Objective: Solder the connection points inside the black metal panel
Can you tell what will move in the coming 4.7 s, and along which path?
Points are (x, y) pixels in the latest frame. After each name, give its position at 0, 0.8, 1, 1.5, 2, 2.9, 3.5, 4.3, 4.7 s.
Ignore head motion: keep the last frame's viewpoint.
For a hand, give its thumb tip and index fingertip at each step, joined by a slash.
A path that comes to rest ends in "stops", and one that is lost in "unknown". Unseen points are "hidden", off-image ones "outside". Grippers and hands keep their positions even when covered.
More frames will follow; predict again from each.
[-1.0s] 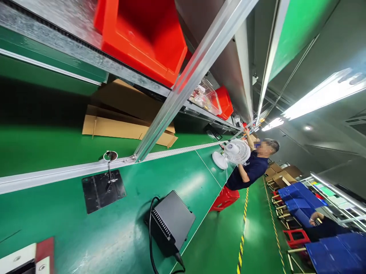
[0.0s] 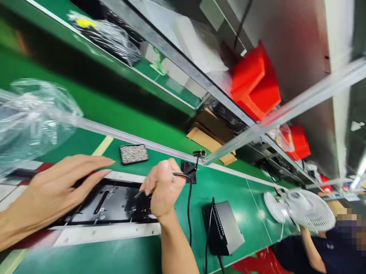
yellow-handled soldering iron: (150, 188) (143, 186) (142, 185) (149, 180) (155, 175) (158, 172) stops
left hand: (105, 172)/(111, 166) (103, 172)/(109, 168) (119, 166)/(125, 162) (157, 150)/(153, 166) (172, 150)/(169, 177) (168, 145)/(164, 175) (167, 146)/(164, 174) (165, 145)/(168, 168) (164, 147)/(160, 171)
right hand: (159, 158)/(151, 179) (156, 156)/(156, 179) (160, 154)/(157, 177) (162, 153)/(153, 172) (161, 154)/(151, 154) (153, 153)/(142, 158) (154, 153)/(141, 159) (150, 154)/(142, 158) (152, 155)/(145, 155)

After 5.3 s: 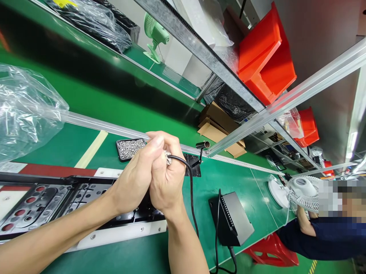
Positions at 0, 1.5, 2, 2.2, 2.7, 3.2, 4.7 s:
left hand: (162, 135)/(169, 162) (164, 138)/(161, 168) (164, 140)/(165, 169) (162, 139)/(164, 168) (161, 137)/(156, 170) (156, 135)/(160, 170) (160, 138)/(154, 171)
right hand: (153, 149)/(145, 141) (152, 146)/(141, 159) (151, 146)/(148, 161) (152, 146)/(149, 162) (152, 147)/(150, 163) (149, 146)/(150, 164) (150, 149)/(152, 166)

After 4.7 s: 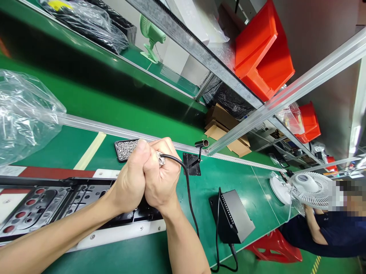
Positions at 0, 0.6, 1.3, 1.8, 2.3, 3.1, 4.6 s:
left hand: (154, 137)/(150, 171) (154, 137)/(148, 171) (153, 139)/(143, 171) (154, 138)/(147, 171) (152, 139)/(143, 169) (149, 137)/(161, 172) (152, 139)/(144, 172)

